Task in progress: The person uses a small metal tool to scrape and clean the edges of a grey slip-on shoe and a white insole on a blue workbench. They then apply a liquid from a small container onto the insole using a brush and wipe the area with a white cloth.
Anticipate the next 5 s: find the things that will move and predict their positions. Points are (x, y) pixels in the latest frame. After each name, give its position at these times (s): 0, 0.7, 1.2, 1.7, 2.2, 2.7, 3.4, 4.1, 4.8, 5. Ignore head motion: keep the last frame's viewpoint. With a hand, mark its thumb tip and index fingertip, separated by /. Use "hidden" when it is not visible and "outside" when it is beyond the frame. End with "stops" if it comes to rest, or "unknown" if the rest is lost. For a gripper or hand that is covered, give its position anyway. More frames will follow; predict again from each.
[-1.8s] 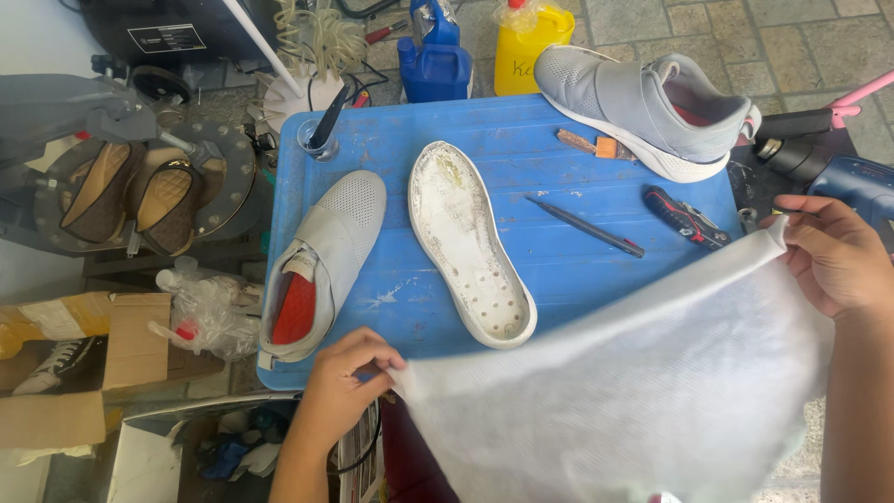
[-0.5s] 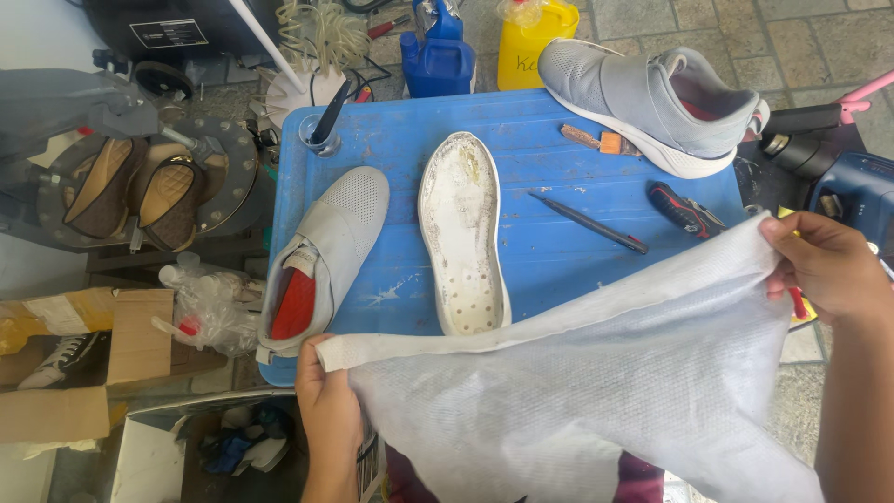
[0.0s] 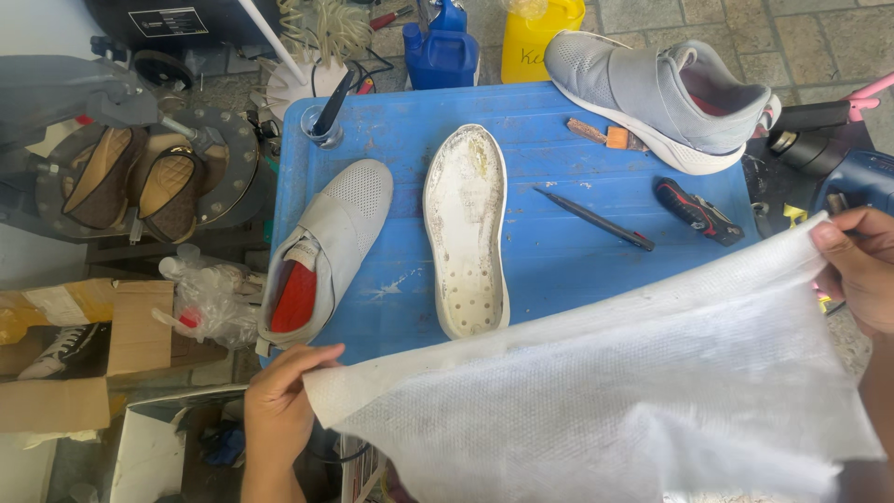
white cloth: (608, 388) (590, 370) (588, 385) (594, 354) (598, 375) (587, 372) (585, 364) (600, 352) (585, 368) (587, 362)
left hand: (334, 376)/(335, 346) (339, 367)/(346, 361) (368, 359)/(349, 350) (357, 345)/(349, 340) (349, 339)/(338, 327) (352, 344)/(342, 333) (360, 346)/(358, 336) (371, 355)/(368, 340) (358, 358)/(361, 355) (348, 373)/(360, 358)
right hand: (818, 226)/(813, 233) (801, 233)/(804, 244) (789, 263)/(776, 221) (815, 252)/(791, 232) (812, 232)/(785, 216) (819, 235)/(787, 234) (765, 247)/(767, 217) (785, 248)/(774, 245) (774, 241)/(768, 238) (794, 248)/(775, 242)

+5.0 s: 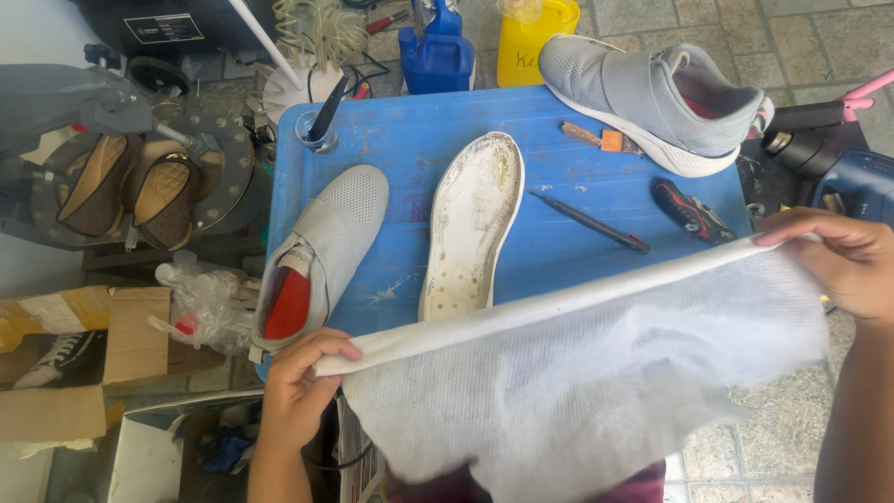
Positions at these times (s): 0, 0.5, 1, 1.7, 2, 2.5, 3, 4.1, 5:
white cloth: (580, 361) (580, 343) (571, 347) (557, 339) (556, 341) (549, 320) (548, 331) (524, 346) (528, 398)
left hand: (343, 373)/(354, 358) (359, 352)/(343, 326) (341, 365)/(349, 359) (352, 354)/(342, 350) (339, 371)/(345, 359) (349, 346)/(328, 344) (336, 371)/(336, 360) (353, 386)/(365, 366) (557, 356)/(568, 378)
right hand: (788, 245)/(768, 239) (758, 249)/(761, 227) (784, 261)/(759, 255) (751, 266)/(749, 248) (759, 262)/(767, 252) (742, 273)/(742, 250) (748, 279)/(758, 267) (691, 297)/(693, 285) (617, 371)/(636, 356)

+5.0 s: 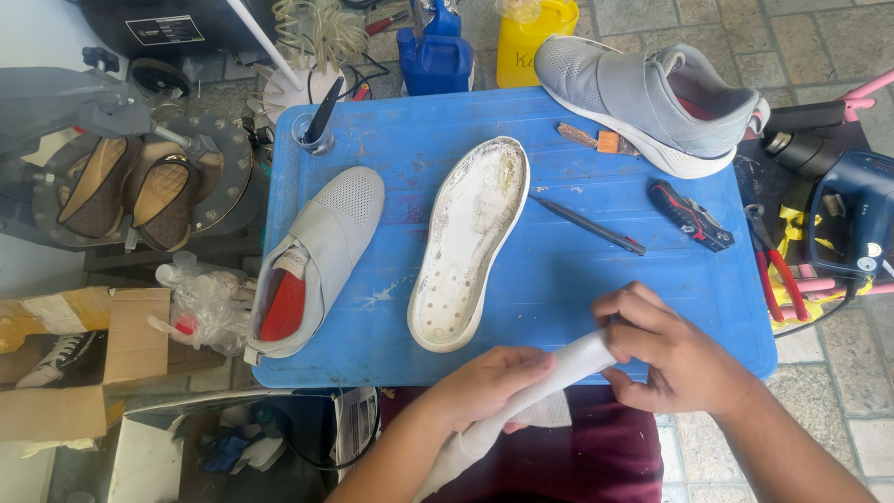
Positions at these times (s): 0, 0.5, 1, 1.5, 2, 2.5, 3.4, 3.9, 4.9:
white cloth: (520, 401) (447, 404) (324, 399) (333, 413) (339, 431) (352, 373) (462, 323) (479, 317) (481, 319)
white shoe sole: (468, 243) (468, 243) (463, 246) (449, 246) (484, 224) (507, 116) (477, 143) stops
left hand: (550, 359)/(561, 380) (432, 420)/(432, 427) (299, 422)/(321, 411) (301, 439)/(318, 417) (284, 452)/(299, 422) (311, 399)/(318, 365) (451, 340)/(447, 315) (527, 247)/(518, 226) (518, 220)/(517, 213)
right hand: (609, 375)/(628, 359) (529, 326)/(539, 312) (484, 254)/(495, 273) (459, 183)/(476, 158) (503, 127)/(496, 134) (587, 104)/(606, 85) (515, 253)/(508, 242) (549, 221)/(547, 194) (594, 237)/(586, 208)

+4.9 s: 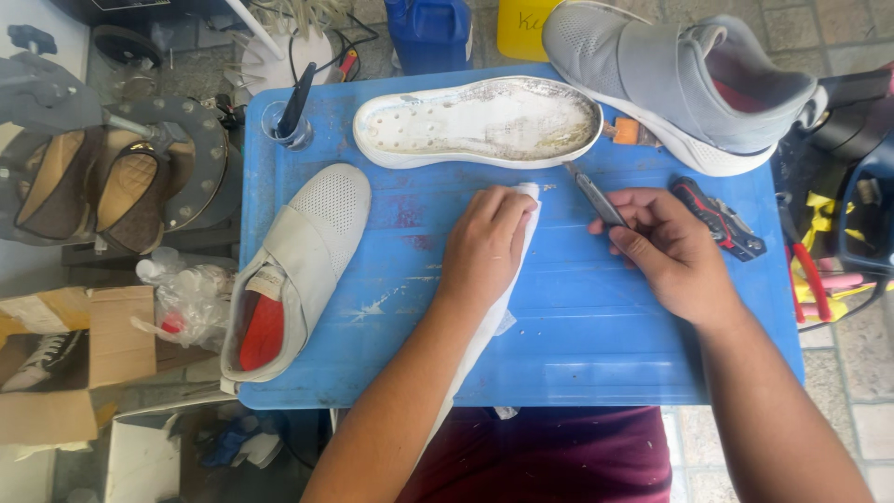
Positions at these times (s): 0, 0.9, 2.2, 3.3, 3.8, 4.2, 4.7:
thin metal knife: (603, 210) (624, 229) (584, 242) (598, 243) (570, 226) (594, 240) (574, 226)
left hand: (530, 216)/(530, 209) (541, 266)/(543, 210) (543, 269)/(541, 200) (545, 267)/(542, 195) stops
right hand: (617, 237)/(609, 203) (617, 250)/(619, 215) (608, 269)/(583, 238) (630, 274)/(601, 240) (592, 249)/(562, 218) (619, 265)/(590, 232) (598, 250)/(568, 218)

